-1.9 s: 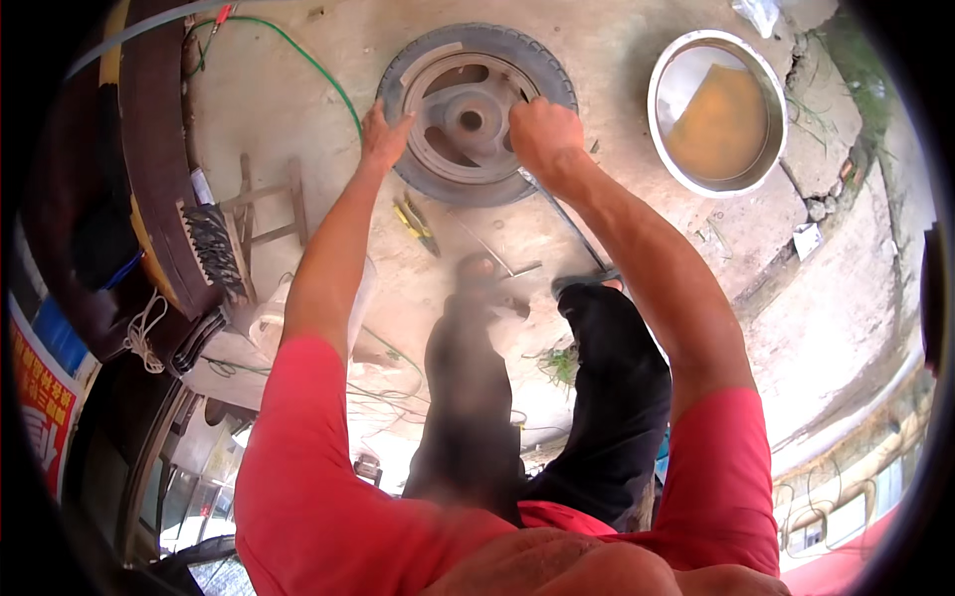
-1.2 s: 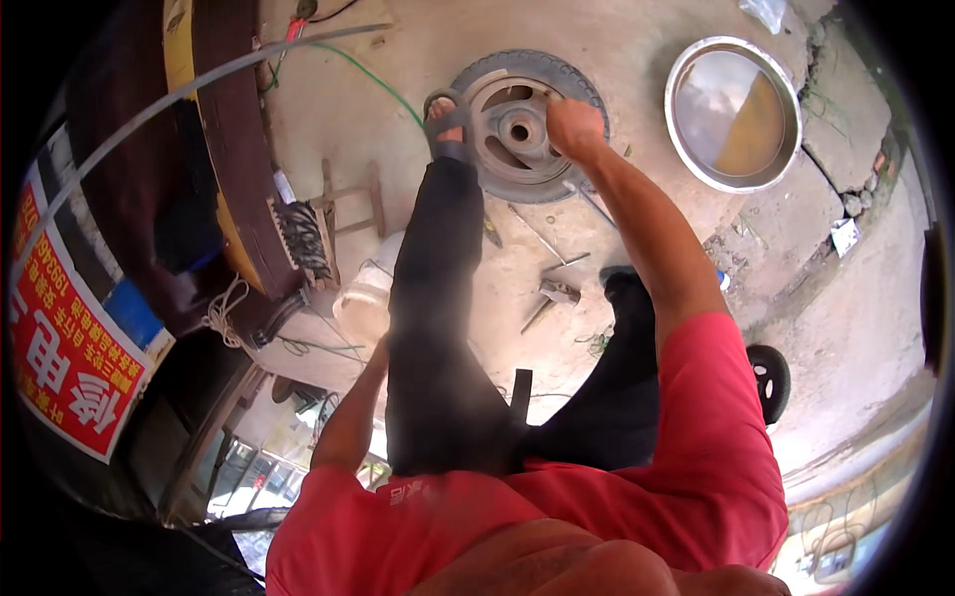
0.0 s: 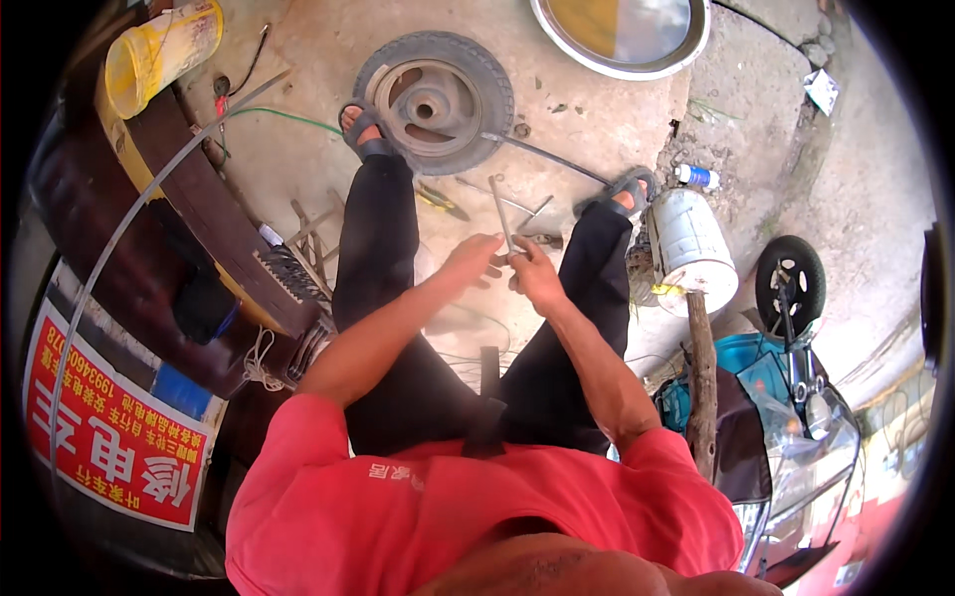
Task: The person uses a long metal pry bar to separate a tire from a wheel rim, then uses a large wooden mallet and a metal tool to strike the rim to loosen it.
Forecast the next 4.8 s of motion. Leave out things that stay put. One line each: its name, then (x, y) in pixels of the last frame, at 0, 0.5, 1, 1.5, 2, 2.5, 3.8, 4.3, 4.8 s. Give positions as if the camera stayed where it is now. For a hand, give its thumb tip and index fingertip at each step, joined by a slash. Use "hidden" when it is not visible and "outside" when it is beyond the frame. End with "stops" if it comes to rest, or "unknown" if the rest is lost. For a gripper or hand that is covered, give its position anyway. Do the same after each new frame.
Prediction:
long metal pry bar: (549, 156) (549, 156) (549, 156) (532, 153) (484, 142) (519, 257) (461, 229) (466, 215) (408, 208)
short tire lever with red band: (503, 218) (546, 244) (501, 240) (496, 193) (500, 189) stops
left hand: (498, 238)/(500, 249) (517, 258)/(519, 271) (514, 238)/(517, 241) (486, 209)/(477, 200) (441, 138)/(477, 129) (482, 190)/(504, 193) (480, 190)/(488, 201) (481, 176)/(496, 195) (439, 205)/(448, 216)
right hand: (512, 256)/(513, 241) (548, 273)/(551, 261) (538, 243)/(542, 235) (575, 170)/(580, 167) (527, 166)/(538, 160) (561, 364)/(547, 358) (456, 300)/(443, 322) (481, 264)/(462, 274) (410, 241)/(397, 249)

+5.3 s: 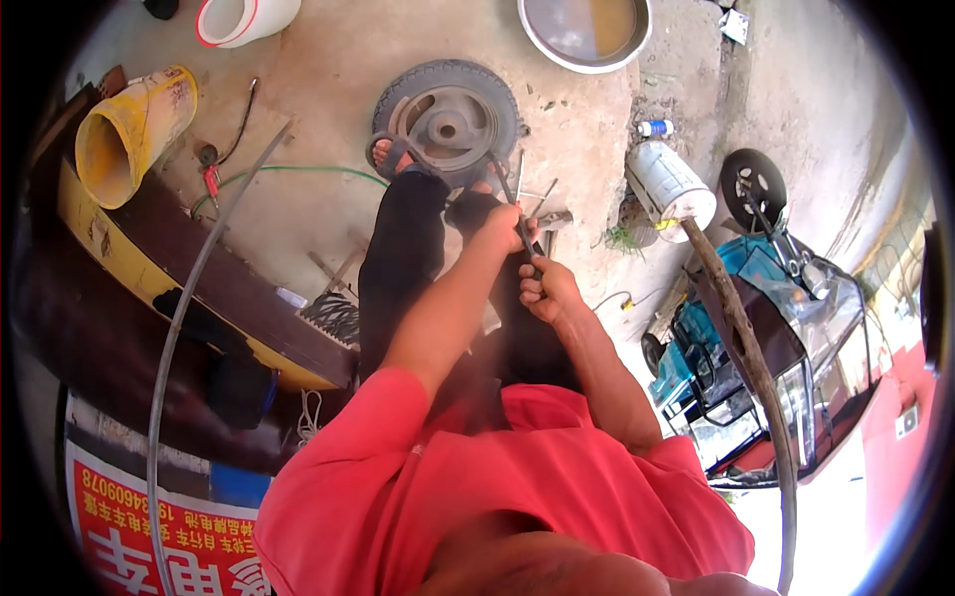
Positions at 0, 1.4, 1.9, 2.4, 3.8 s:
long metal pry bar: (516, 216) (496, 212) (509, 209) (514, 202) (526, 197)
left hand: (521, 207)/(525, 210) (493, 204)/(493, 211) (499, 204)/(501, 218) (498, 200)/(503, 218) (515, 180)/(523, 202)
right hand: (533, 260)/(531, 259) (483, 257)/(478, 241) (497, 267)/(491, 250) (503, 257)/(497, 241) (521, 251)/(515, 256)

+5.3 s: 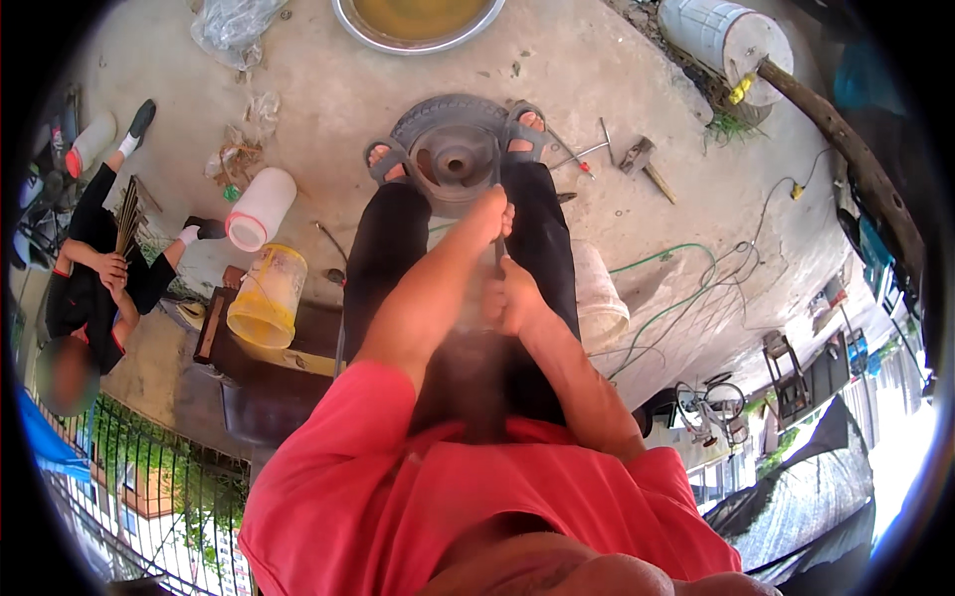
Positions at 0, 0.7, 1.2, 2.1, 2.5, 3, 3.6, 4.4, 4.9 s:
long metal pry bar: (498, 216) (477, 238) (481, 232) (472, 211) (473, 222) (445, 252) (489, 198) (519, 238) (482, 247)
heavy wooden-handled hammer: (640, 159) (640, 159) (640, 159) (642, 159) (632, 165) (570, 243) (499, 242) (444, 185) (438, 350)
left hand: (496, 187)/(506, 204) (485, 196)/(492, 220) (482, 201)/(489, 223) (473, 196)/(477, 220) (477, 200)/(484, 223) (481, 190)/(491, 203) (473, 192)/(480, 200) (430, 214)/(423, 210) (420, 341)/(415, 328)
right hand: (505, 260)/(487, 276) (478, 275)/(460, 290) (475, 280)/(456, 296) (614, 157)/(622, 171) (633, 164)/(622, 175) (540, 278)/(529, 246) (472, 278)/(468, 247) (482, 291)/(482, 224) (480, 236)/(470, 216)

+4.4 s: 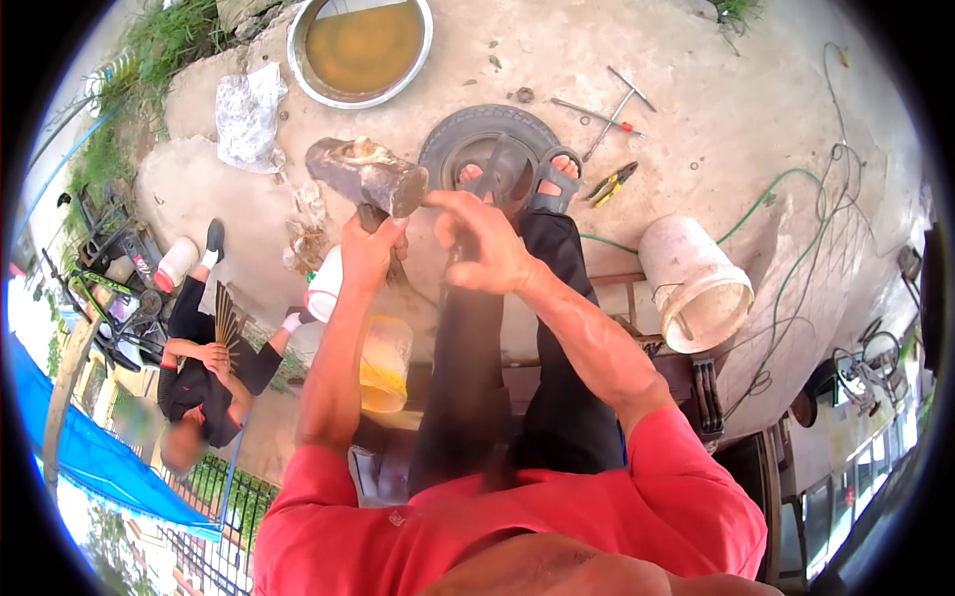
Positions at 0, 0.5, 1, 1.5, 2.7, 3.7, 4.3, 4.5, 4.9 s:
long metal pry bar: (477, 201) (463, 234) (466, 194) (453, 186) (442, 202) (465, 207) (451, 192) (452, 182) (440, 175)
heavy wooden-handled hammer: (367, 182) (293, 360) (387, 285) outside (307, 332) hidden hidden hidden hidden
left hand: (400, 221)/(402, 222) (365, 349)/(357, 335) (410, 295)/(403, 290) (278, 453)/(255, 432) (354, 305)/(340, 318) outside unknown
right hand: (447, 278)/(430, 205) (457, 223)/(426, 203) (451, 202)/(430, 181) (446, 181)/(429, 164) (436, 200)/(419, 176) (458, 202)/(444, 185) (445, 185)/(435, 168) (445, 176)/(430, 156) (447, 168)/(437, 151)

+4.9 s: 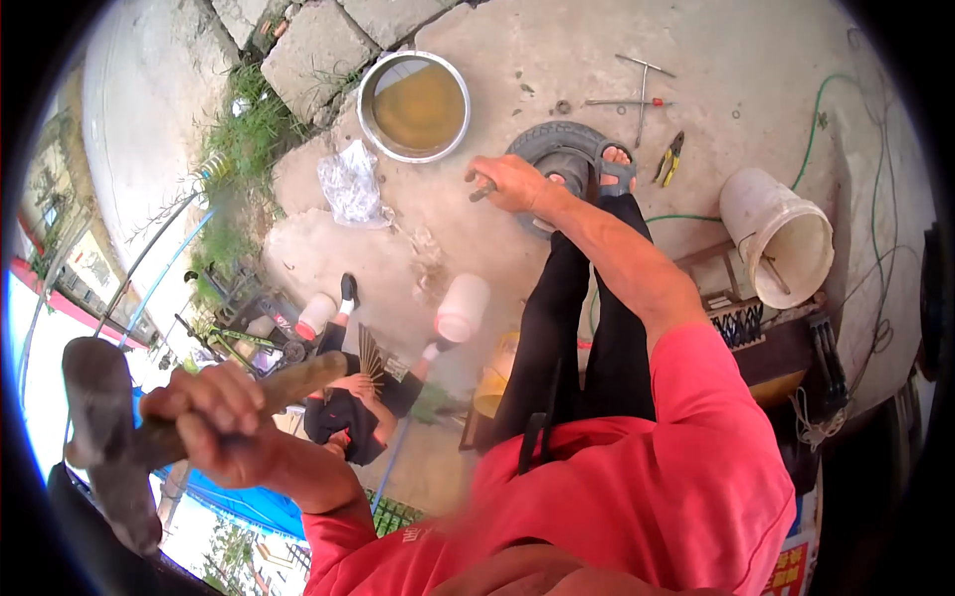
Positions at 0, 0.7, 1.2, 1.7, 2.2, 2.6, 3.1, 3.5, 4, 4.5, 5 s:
long metal pry bar: (486, 189) (532, 206) (628, 141) (560, 236) (636, 180) (631, 174) (582, 206) (552, 192) (564, 200) (549, 214) (528, 205)
heavy wooden-handled hammer: (127, 444) (307, 307) (451, 314) (468, 307) (469, 299) (464, 298) (470, 285) (518, 258) (263, 515) (332, 333) (408, 282)
left hand: (196, 404)/(202, 387) (370, 319)/(364, 324) (493, 341)/(486, 349) (500, 338)/(493, 342) (498, 332)/(491, 331) (494, 327)/(487, 324) (498, 318)/(492, 322) (531, 288)/(525, 276) (383, 443)/(381, 426) (419, 353)/(412, 346) (462, 295)/(449, 293)
right hand: (490, 183)/(478, 174) (520, 206)/(508, 198) (625, 131)/(616, 120) (554, 260)/(538, 251) (627, 170)/(612, 160) (621, 162)/(608, 151) (564, 187)/(554, 180) (544, 192)/(538, 183) (557, 184)/(553, 177) (545, 197)/(541, 186) (537, 189)/(529, 177)

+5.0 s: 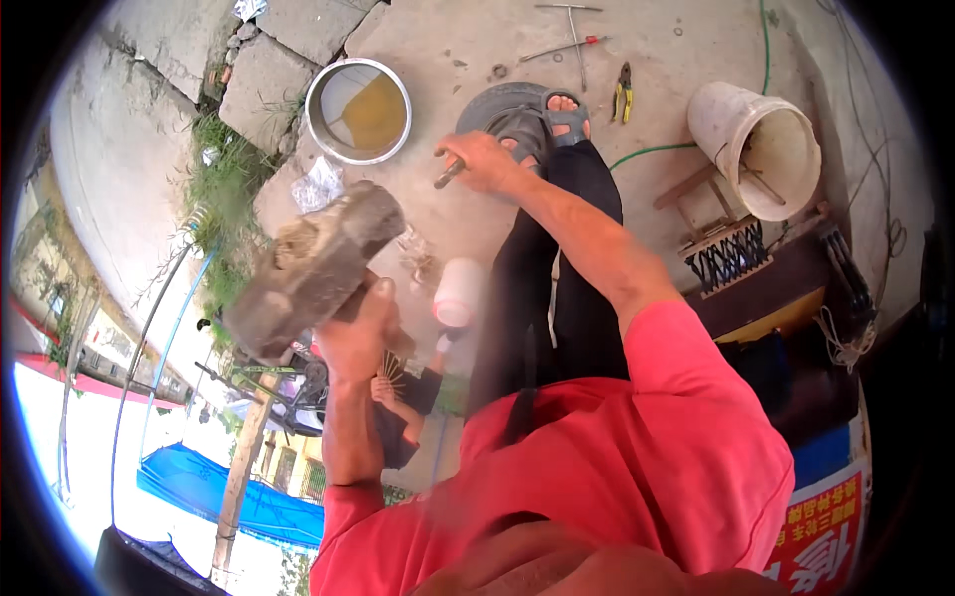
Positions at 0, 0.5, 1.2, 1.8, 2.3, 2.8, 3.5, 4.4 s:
long metal pry bar: (452, 171) (462, 157) (457, 165) (443, 178) (537, 183) (520, 207) (478, 245) (456, 242)
heavy wooden-handled hammer: (316, 276) (399, 219) (351, 243) (379, 264) (393, 289) (438, 316) (415, 321) (432, 287)
left hand: (369, 274)/(362, 276) (398, 264)/(393, 275) (393, 253)/(387, 264) (399, 276)/(397, 272) (433, 311)/(429, 311) (467, 335)/(470, 340) (435, 325)/(438, 335) (450, 291)/(453, 298)
right hand: (457, 154)/(444, 144) (459, 148)/(446, 137) (451, 159)/(438, 149) (445, 174)/(429, 162) (521, 180)/(516, 171) (505, 206)/(502, 196) (472, 242)/(471, 233) (474, 268)/(469, 260)

